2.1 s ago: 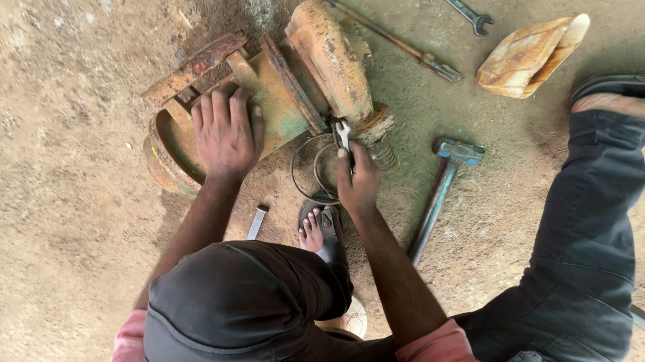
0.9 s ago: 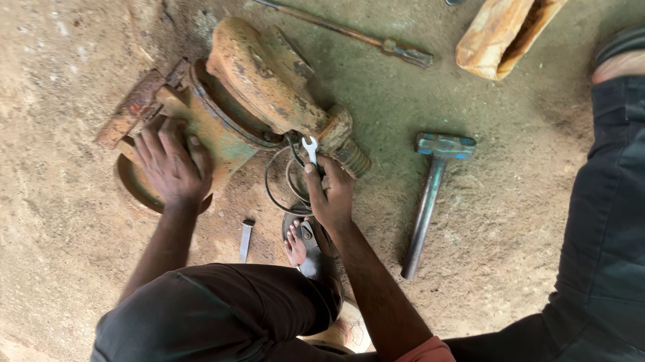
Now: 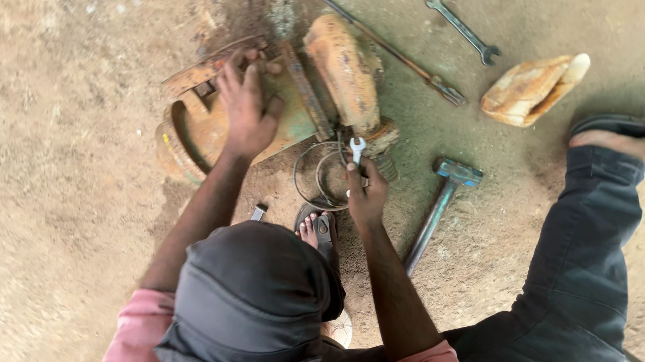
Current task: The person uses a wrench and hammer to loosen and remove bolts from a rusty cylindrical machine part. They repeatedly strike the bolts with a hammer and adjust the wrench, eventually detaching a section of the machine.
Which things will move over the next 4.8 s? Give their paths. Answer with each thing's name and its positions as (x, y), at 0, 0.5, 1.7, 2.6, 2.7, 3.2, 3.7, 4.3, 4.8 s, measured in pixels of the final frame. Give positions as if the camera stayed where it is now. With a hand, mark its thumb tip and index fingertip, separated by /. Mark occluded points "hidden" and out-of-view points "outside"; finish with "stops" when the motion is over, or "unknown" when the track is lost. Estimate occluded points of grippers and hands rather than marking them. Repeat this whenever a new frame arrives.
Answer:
small silver open-end wrench: (355, 164) (361, 173) (402, 175) (343, 146) (344, 143) (341, 135) (336, 136) (343, 141) (339, 142)
left hand: (270, 103)/(275, 71) (279, 101)/(270, 53) (267, 107)/(269, 61) (277, 110)/(272, 70) (278, 112)/(274, 74) (283, 108)/(276, 70) stops
right hand: (351, 166)/(350, 160) (358, 173)/(355, 169) (399, 174)/(397, 175) (352, 158)/(350, 150) (353, 155)/(349, 148) (345, 147)/(340, 137) (339, 151)/(337, 133) (351, 159)/(349, 148) (341, 154)/(344, 156)

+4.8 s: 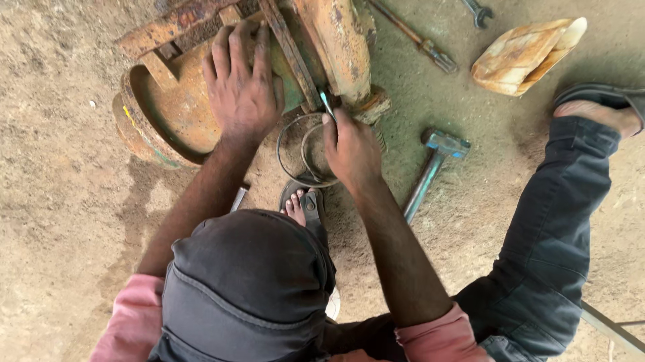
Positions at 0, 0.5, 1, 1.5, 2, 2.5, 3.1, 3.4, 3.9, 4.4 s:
small silver open-end wrench: (330, 111) (329, 112) (326, 111) (330, 118) (328, 108) (331, 110) (332, 110) (339, 124) (329, 109) (329, 105)
left hand: (270, 75)/(259, 22) (265, 73)/(261, 25) (264, 69)/(258, 20) (259, 72)/(256, 23) (266, 70)/(261, 24) (269, 77)/(268, 31) (274, 77)/(267, 30) (272, 77)/(265, 30) (268, 74)/(263, 26) (268, 76)/(267, 30)
right hand: (332, 123)/(335, 126) (335, 126)/(339, 109) (328, 124)/(334, 109) (331, 130)/(320, 130) (324, 114)/(335, 130) (324, 121)/(329, 124) (322, 113)/(329, 120) (340, 129)/(336, 129) (331, 124)/(333, 105) (331, 127)/(333, 110)

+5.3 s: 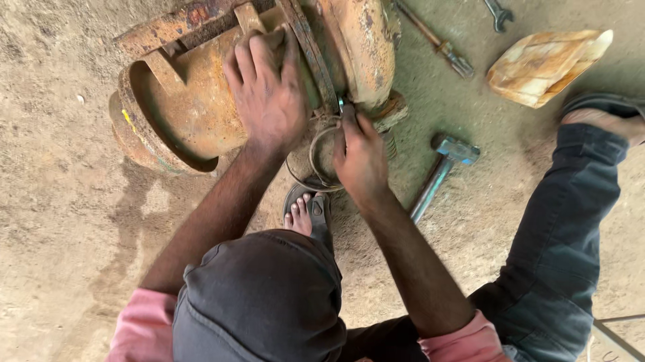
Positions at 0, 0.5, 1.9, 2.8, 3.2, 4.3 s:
rusty cylindrical pump motor: (262, 77) (264, 78) (262, 75) (270, 76) (270, 56) (270, 56)
small silver open-end wrench: (343, 108) (343, 108) (341, 105) (389, 178) (390, 182) hidden
short steel chisel: (244, 205) (244, 205) (244, 205) (244, 205) (244, 205) (243, 189)
left hand: (283, 72)/(283, 29) (285, 70)/(284, 26) (291, 55)/(289, 12) (293, 85)/(306, 54) (240, 165)/(254, 149) (255, 191)/(234, 169)
right hand: (339, 126)/(344, 110) (344, 127)/(346, 101) (336, 118)/(343, 92) (402, 166)/(403, 161) (385, 171)/(392, 157) (416, 178)/(438, 166)

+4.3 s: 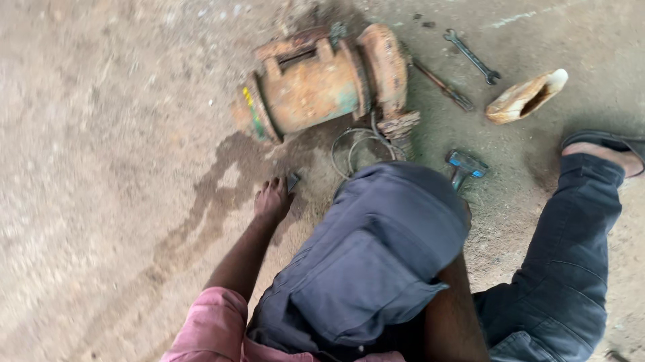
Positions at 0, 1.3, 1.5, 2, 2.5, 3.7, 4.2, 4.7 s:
blue-headed sledge hammer: (457, 183) (445, 196) (445, 197) (444, 198) (442, 200) (424, 195) (499, 206) (405, 181)
short steel chisel: (291, 182) (373, 84) (376, 78) (379, 88) (373, 139) (368, 129) stops
left hand: (299, 191)/(287, 172) (382, 92)/(383, 85) (385, 89)/(389, 77) (383, 94)/(394, 75) (389, 151)/(401, 140) (383, 135)/(392, 134) (381, 135)/(392, 131) (377, 140)/(388, 136)
right hand: (432, 192)/(452, 184) (427, 206)/(452, 200) (426, 207)/(452, 200) (427, 208)/(453, 200) (424, 209)/(449, 205) (402, 199)/(407, 202) (459, 192)/(467, 195) (374, 178)/(375, 184)

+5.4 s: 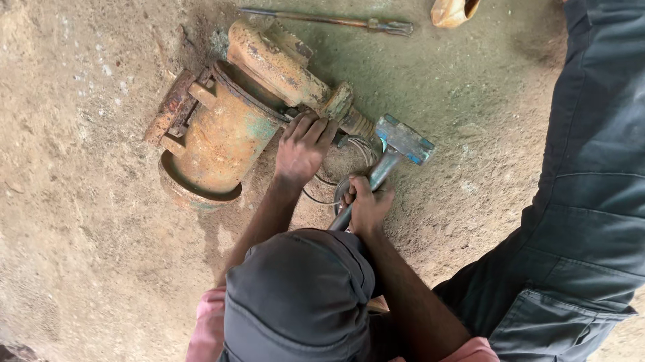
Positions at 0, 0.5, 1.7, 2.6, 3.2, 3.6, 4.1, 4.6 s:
blue-headed sledge hammer: (383, 169) (394, 171) (387, 172) (386, 169) (397, 168) (512, 166) (416, 167) (415, 165)
left hand: (326, 127)/(332, 121) (325, 118)/(332, 110) (323, 119)/(331, 111) (325, 122)/(332, 115) (324, 124)/(330, 112) (328, 122)/(333, 112) (335, 117)/(338, 110) (326, 120)/(334, 110)
right hand: (354, 177)/(352, 181) (366, 179)/(371, 175) (362, 182)/(364, 188) (356, 181)/(361, 189) (370, 176)/(372, 183) (462, 158)/(464, 163) (389, 171)/(396, 178) (390, 171)/(397, 175)

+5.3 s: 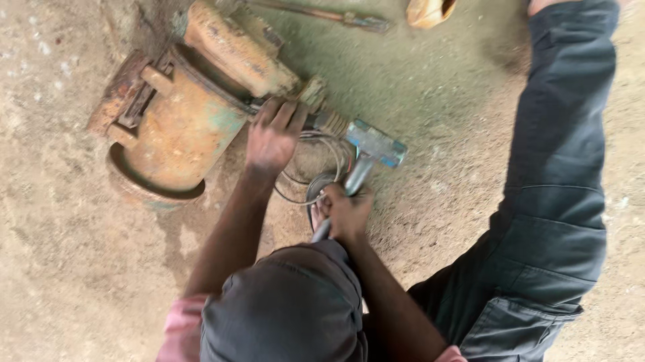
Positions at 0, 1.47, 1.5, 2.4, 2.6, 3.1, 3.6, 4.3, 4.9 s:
blue-headed sledge hammer: (358, 175) (431, 115) stops
short steel chisel: (285, 115) (251, 304) (249, 303) (250, 297) (249, 296) (245, 297) (233, 300) hidden hidden
stained cut plastic container: (430, 11) (286, 140) (277, 162) (264, 179) (272, 188) (261, 165) (279, 157) (384, 68) outside
left hand: (301, 113)/(304, 103) (270, 294)/(224, 304) (269, 291)/(223, 302) (269, 287)/(231, 302) (269, 286)/(228, 303) (267, 286)/(225, 304) (253, 294)/(232, 304) (205, 278)/(196, 285) (190, 272)/(181, 281)
right hand: (334, 184)/(343, 183) (342, 145)/(338, 142) (331, 159)/(326, 155) (295, 182)/(312, 180) (297, 186)/(311, 184) (281, 160)/(304, 163) (285, 157)/(303, 145) (397, 83)/(404, 84) (427, 62)/(444, 36)

